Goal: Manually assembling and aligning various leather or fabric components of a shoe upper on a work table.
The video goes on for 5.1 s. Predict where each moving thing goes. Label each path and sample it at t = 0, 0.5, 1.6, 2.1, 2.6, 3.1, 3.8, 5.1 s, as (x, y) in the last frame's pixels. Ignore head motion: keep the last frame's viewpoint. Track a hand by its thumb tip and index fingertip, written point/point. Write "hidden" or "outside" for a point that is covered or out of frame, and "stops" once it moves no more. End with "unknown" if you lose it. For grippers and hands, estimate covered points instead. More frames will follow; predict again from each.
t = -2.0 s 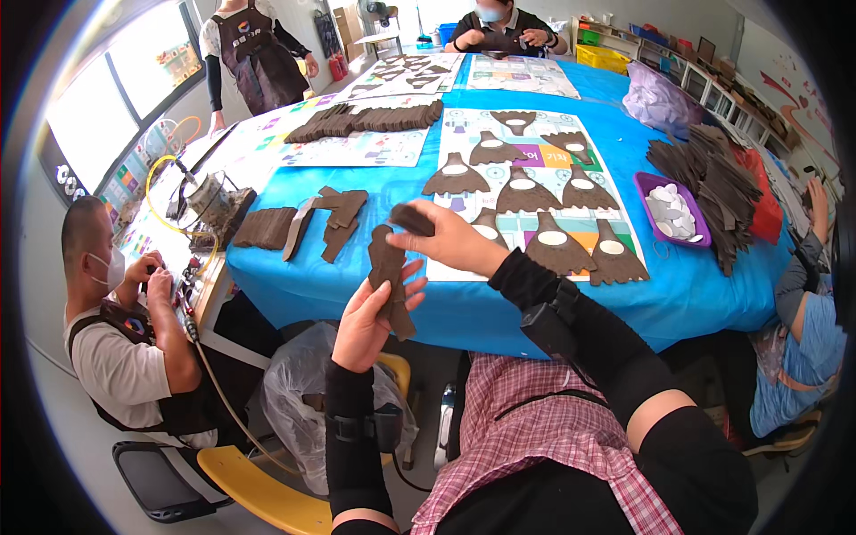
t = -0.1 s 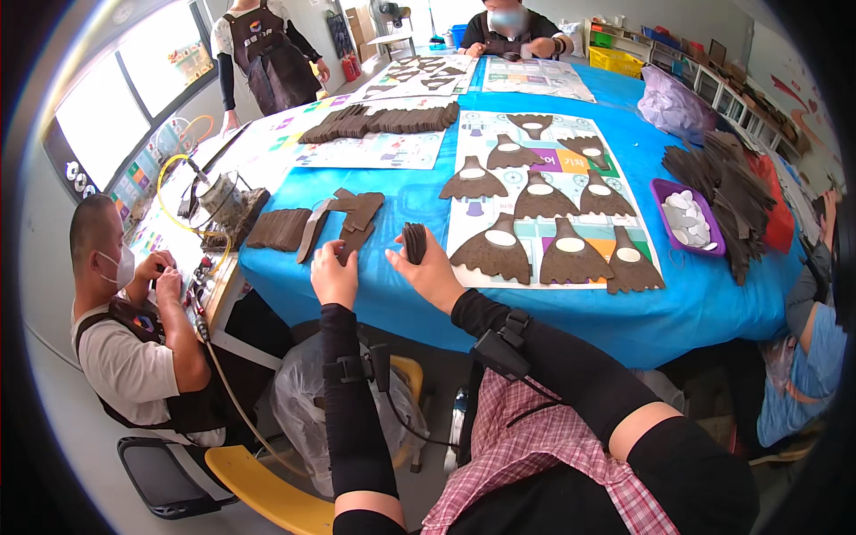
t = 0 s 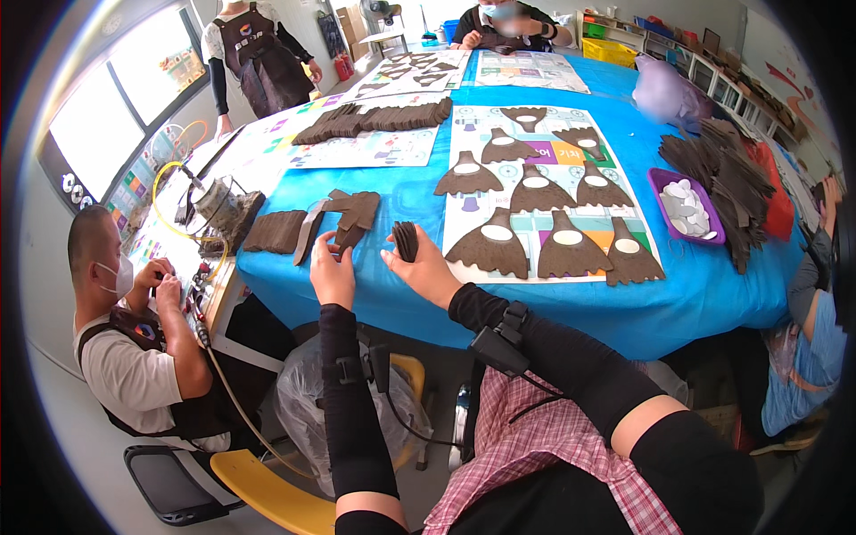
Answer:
stack of brown fabric strips: (405, 241) (401, 243) (412, 238) (418, 238) (414, 243) (401, 225) (538, 291) (493, 389)
small bunch of brown fabric strips: (354, 221) (363, 209) (374, 234) (371, 253) (365, 259) (359, 218) hidden hidden
left hand: (353, 250)/(334, 235) (367, 219)/(343, 191) (374, 226)/(378, 209) (362, 247)/(366, 243) (377, 261)/(370, 252) (360, 251)/(354, 233) (431, 313)/(434, 294) (244, 374)/(232, 352)
right hand: (385, 252)/(394, 240) (379, 256)/(387, 242) (388, 236)/(393, 229) (395, 235)/(395, 237) (394, 234)/(390, 239) (377, 227)/(377, 234) (517, 298)/(518, 298) (490, 393)/(471, 388)

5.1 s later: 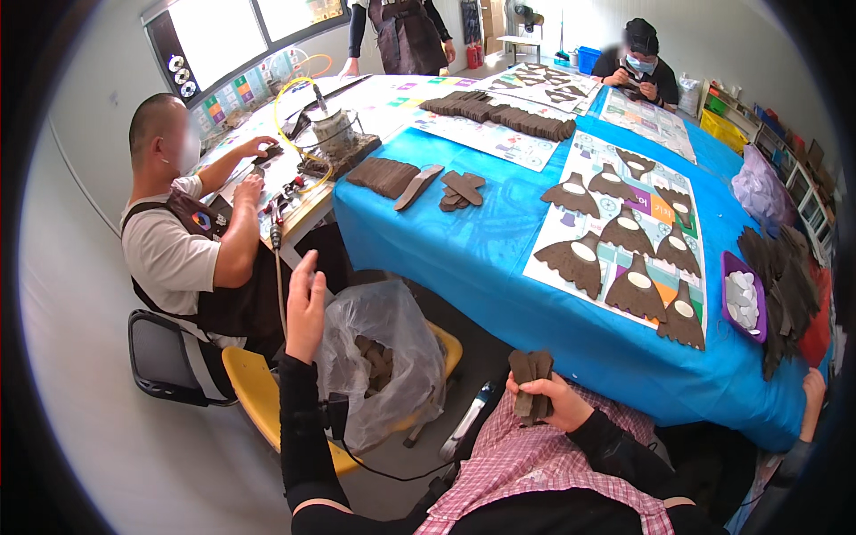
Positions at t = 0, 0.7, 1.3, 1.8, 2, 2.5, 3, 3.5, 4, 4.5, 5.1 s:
stack of brown fabric strips: (531, 383) (550, 378) (551, 375) (552, 382) (556, 384) (539, 374) (638, 370) (778, 380) (770, 380) (771, 383) (771, 395)
left hand: (318, 277)/(314, 254) (345, 191)/(348, 197) (344, 226)/(342, 223) (367, 225)/(372, 217) (467, 293)/(477, 280) (518, 311)/(525, 314) (640, 309)/(641, 309) (679, 375)/(674, 367) (677, 373)/(677, 367) (679, 373)/(679, 368) (702, 382)/(695, 376)
right hand: (528, 385)/(512, 375) (543, 408)/(535, 392) (542, 383)/(527, 374) (553, 382)/(541, 377) (554, 387)/(543, 388) (533, 377)/(518, 381) (638, 372)/(622, 353) (778, 376)/(775, 365) (772, 378)/(765, 365) (774, 380)/(768, 368) (776, 390)/(777, 377)

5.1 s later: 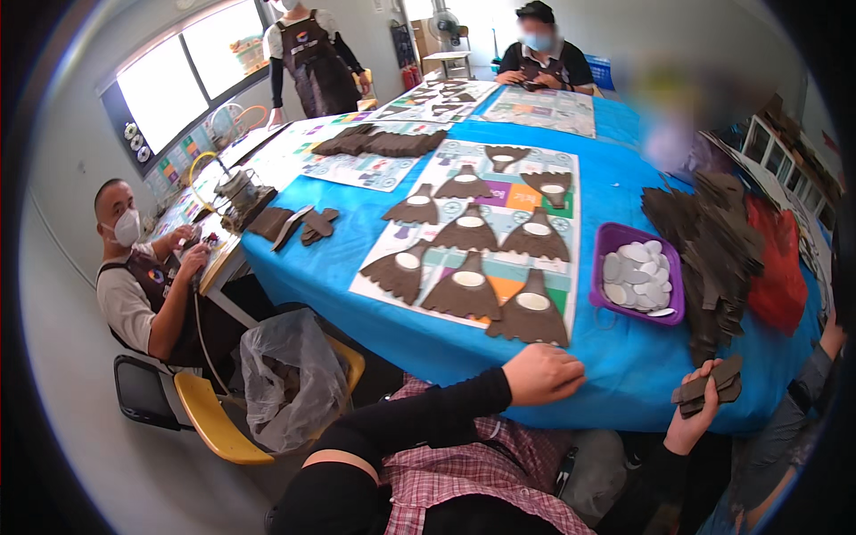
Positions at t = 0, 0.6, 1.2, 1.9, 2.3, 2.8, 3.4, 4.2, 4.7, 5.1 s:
stack of brown fabric strips: (708, 387) (539, 332) (439, 431) (450, 426) (447, 415) stops
left hand: (579, 382)/(568, 375) (251, 278)/(246, 269) (207, 259)/(217, 244) (416, 451)/(437, 466) (419, 468)/(426, 481) (426, 470)/(429, 484) (424, 459)/(432, 469) (428, 461)/(439, 474) (429, 461)/(443, 471) (431, 458)/(445, 467)
right hand: (712, 379)/(714, 362) (518, 331)/(527, 299) (421, 431)/(424, 419) (438, 407)/(432, 416) (432, 407)/(431, 420) stops

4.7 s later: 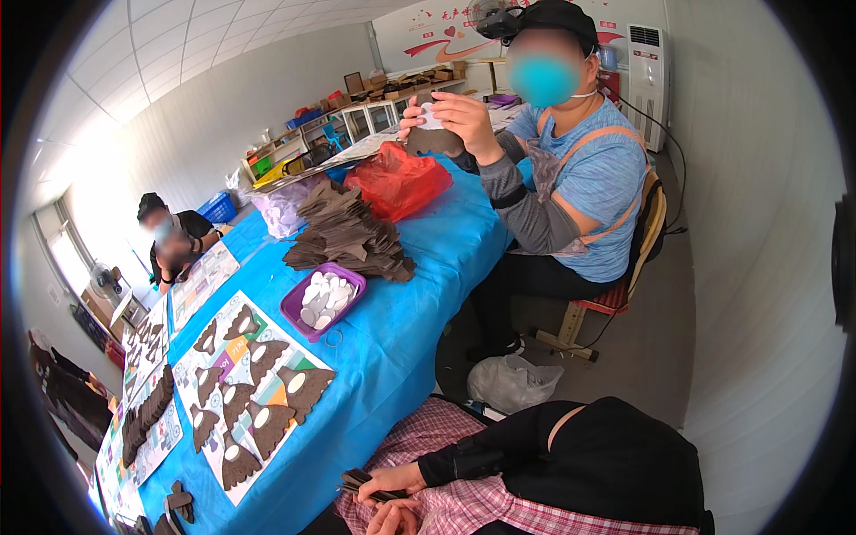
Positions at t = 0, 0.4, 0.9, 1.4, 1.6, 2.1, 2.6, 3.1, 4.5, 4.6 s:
stack of brown fabric strips: (366, 487) (366, 487) (366, 488) (364, 497) (378, 476) (371, 478) (346, 511) (201, 496) (205, 489) (206, 480)
left hand: (400, 510)/(418, 503) (398, 508)/(415, 501) (400, 508)/(415, 498) (397, 520)/(410, 507) (408, 496)/(432, 487) (397, 501)/(421, 492) outside/(290, 534) (202, 495)/(195, 486) unknown

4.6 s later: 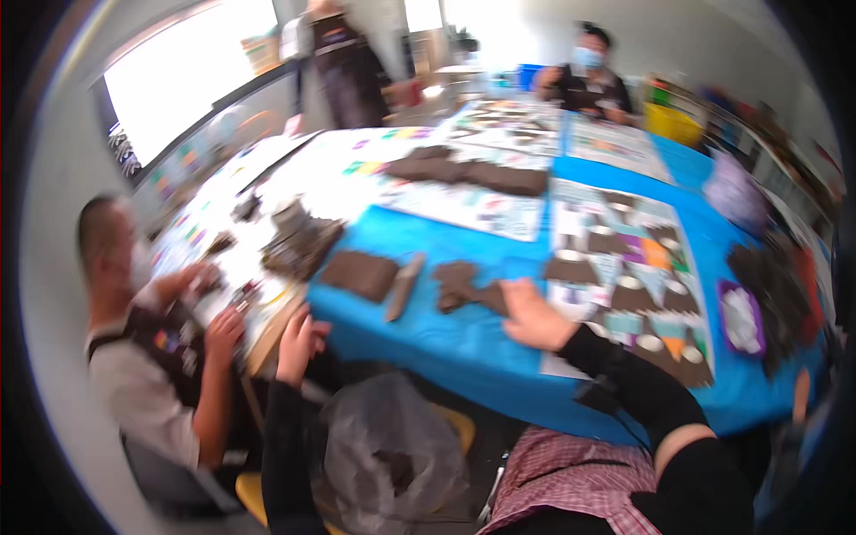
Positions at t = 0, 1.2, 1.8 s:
stack of brown fabric strips: (496, 298) (490, 302) (472, 315)
left hand: (298, 326)/(299, 313) (499, 394)/(503, 359) (214, 310)/(223, 306)
right hand: (500, 326)/(498, 285) (496, 321)/(500, 282) (364, 308)/(355, 336)

